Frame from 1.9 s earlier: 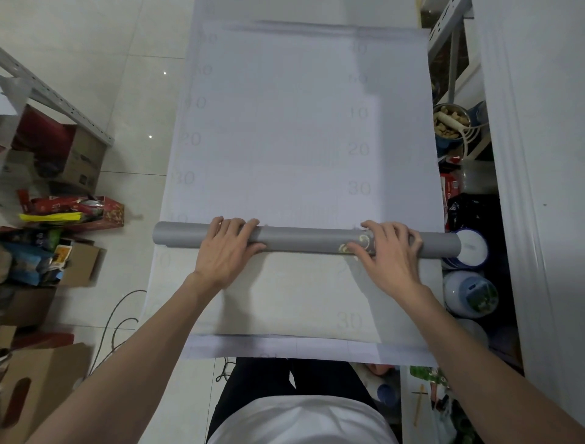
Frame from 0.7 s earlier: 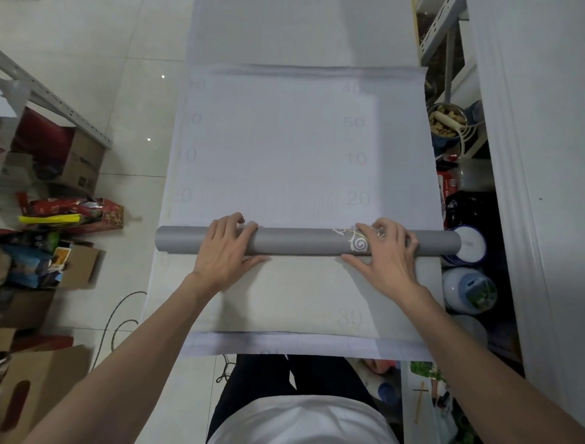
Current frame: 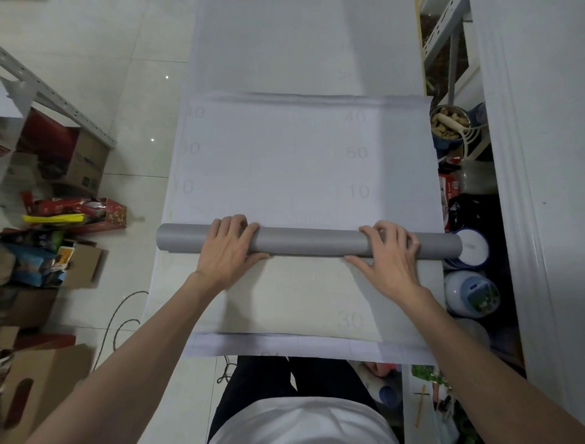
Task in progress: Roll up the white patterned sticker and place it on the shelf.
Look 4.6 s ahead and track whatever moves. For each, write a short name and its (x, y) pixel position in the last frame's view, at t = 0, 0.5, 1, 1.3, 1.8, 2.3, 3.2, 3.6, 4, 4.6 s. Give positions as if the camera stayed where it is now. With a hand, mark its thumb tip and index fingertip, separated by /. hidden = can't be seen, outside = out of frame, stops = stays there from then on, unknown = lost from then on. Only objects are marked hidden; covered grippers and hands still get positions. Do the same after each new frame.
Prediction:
gray sticker with gold ornaments: (309, 242) (309, 239) (308, 237) (307, 234) (306, 231) (308, 229) (310, 211) (305, 203) (298, 232) outside
left hand: (268, 251)/(250, 227) (265, 242)/(248, 226) (268, 247)/(250, 222) (267, 244)/(251, 222) (268, 241)/(250, 218) (264, 230)/(249, 214) (243, 226)/(248, 203) (228, 214)/(231, 198) (218, 218)/(234, 196) (490, 291)/(540, 281)
right hand: (348, 255)/(366, 233) (352, 244)/(368, 229) (350, 249)/(367, 226) (352, 244)/(368, 226) (352, 245)/(370, 223) (354, 232)/(369, 219) (367, 225)/(368, 205) (371, 224)/(375, 201) (376, 283)/(386, 255) outside

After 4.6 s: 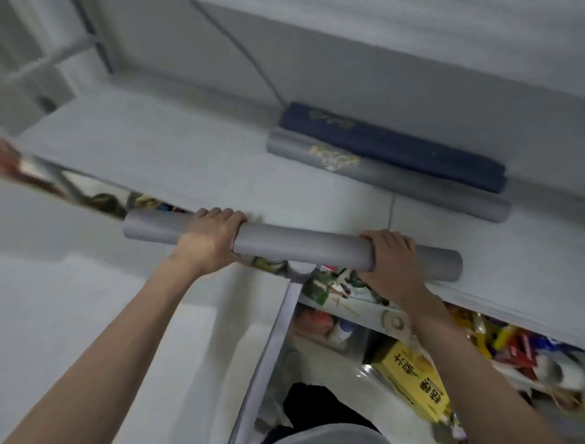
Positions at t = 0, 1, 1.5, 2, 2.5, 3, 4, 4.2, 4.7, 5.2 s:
gray sticker with gold ornaments: (294, 244) (382, 177) (365, 183) hidden hidden hidden hidden hidden hidden hidden
white sticker with blue and yellow pattern: (101, 293) (101, 293) (101, 293) (101, 293) (99, 340) (162, 355) (219, 376) (211, 370) (199, 365) (190, 360)
left hand: (235, 258)/(236, 230) (337, 168)/(329, 154) (259, 236)/(253, 236) outside outside outside outside outside outside outside
right hand: (360, 270)/(362, 242) (433, 195)/(441, 188) (319, 220)/(317, 218) (258, 370)/(248, 360) (254, 369)/(248, 367) (232, 360)/(235, 363) (208, 347)/(205, 338) (192, 341)/(195, 334) (185, 334)/(188, 324) (178, 330)/(181, 317)

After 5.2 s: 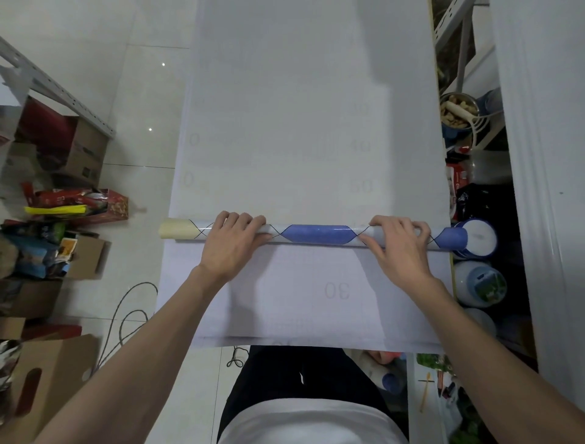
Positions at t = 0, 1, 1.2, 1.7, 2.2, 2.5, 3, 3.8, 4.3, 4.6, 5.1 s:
left hand: (266, 228)/(255, 223) (270, 234)/(257, 213) (264, 224)/(255, 213) (269, 234)/(256, 215) (271, 231)/(256, 215) (274, 239)/(258, 216) (268, 227)/(254, 214) (265, 224)/(253, 212) (268, 237)/(255, 212) stops
right hand: (365, 232)/(374, 227) (363, 236)/(376, 219) (368, 228)/(379, 218) (367, 236)/(380, 222) (368, 235)/(381, 221) (367, 243)/(382, 222) (371, 230)/(385, 215) (373, 226)/(383, 214) (366, 236)/(383, 215) (366, 233)/(382, 213) (369, 229)/(382, 213)

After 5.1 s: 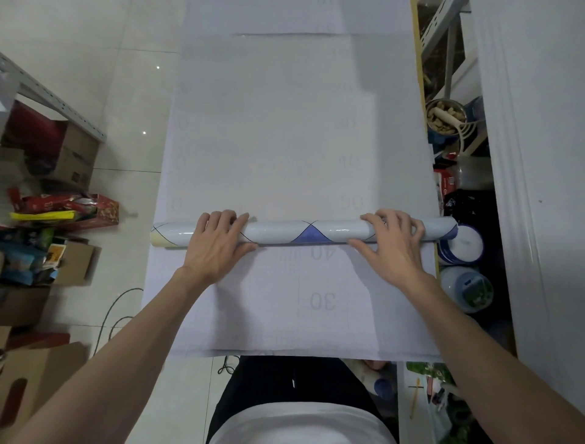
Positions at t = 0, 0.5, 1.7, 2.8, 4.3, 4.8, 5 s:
white sticker with blue and yellow pattern: (305, 233) (307, 239) (307, 232) (308, 236) (310, 225) (309, 217) (305, 228)
left hand: (254, 241)/(241, 218) (258, 234)/(241, 226) (258, 233)/(244, 221) (259, 240)/(241, 221) (230, 241)/(241, 210) (240, 228)/(242, 205) (228, 241)/(230, 222)
right hand: (354, 237)/(368, 220) (356, 236)/(368, 223) (354, 228)/(366, 216) (350, 234)/(363, 222) (366, 242)/(368, 212) (370, 229)/(368, 207) (373, 242)/(372, 220)

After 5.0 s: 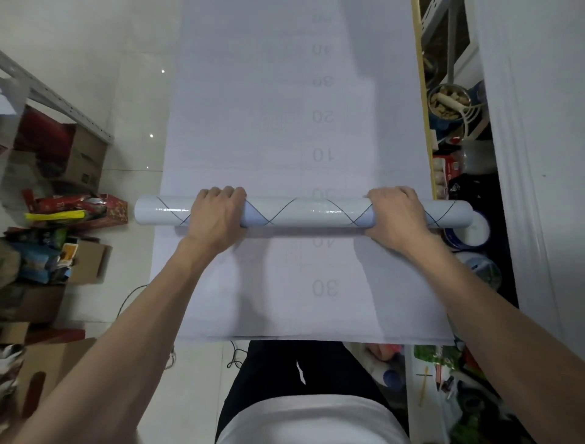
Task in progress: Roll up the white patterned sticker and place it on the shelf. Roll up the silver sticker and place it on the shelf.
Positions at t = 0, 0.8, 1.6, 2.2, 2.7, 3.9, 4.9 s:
white sticker with blue and yellow pattern: (304, 212) (330, 364) outside hidden outside hidden hidden
left hand: (230, 229)/(231, 210) (233, 276)/(264, 254) outside outside outside outside (253, 379)/(248, 357)
right hand: (374, 226)/(373, 205) (413, 434)/(434, 391) outside unknown

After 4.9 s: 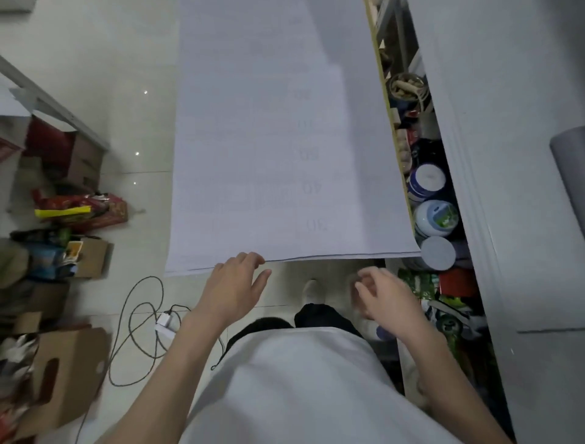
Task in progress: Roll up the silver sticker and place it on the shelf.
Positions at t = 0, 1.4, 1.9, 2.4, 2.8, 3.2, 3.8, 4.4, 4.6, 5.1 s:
silver foil sticker: (282, 119) (292, 208) (295, 225) (295, 215) (292, 208) (293, 201) (294, 192) stops
left hand: (267, 268)/(260, 261) (238, 235)/(242, 239) (246, 227)/(243, 219) (246, 203)/(245, 202) (251, 198)/(243, 193) (258, 206)/(245, 186) (255, 183)/(245, 179) (259, 195)/(247, 180) (254, 180)/(242, 180) (256, 179)/(243, 180)
right hand: (358, 282)/(358, 274) (330, 218)/(329, 223) (324, 221)/(328, 213) (333, 198)/(337, 200) (328, 196)/(334, 190) (321, 198)/(335, 179) (326, 177)/(337, 167) (327, 188)/(337, 172) (329, 175)/(341, 172) (331, 180)/(344, 177)

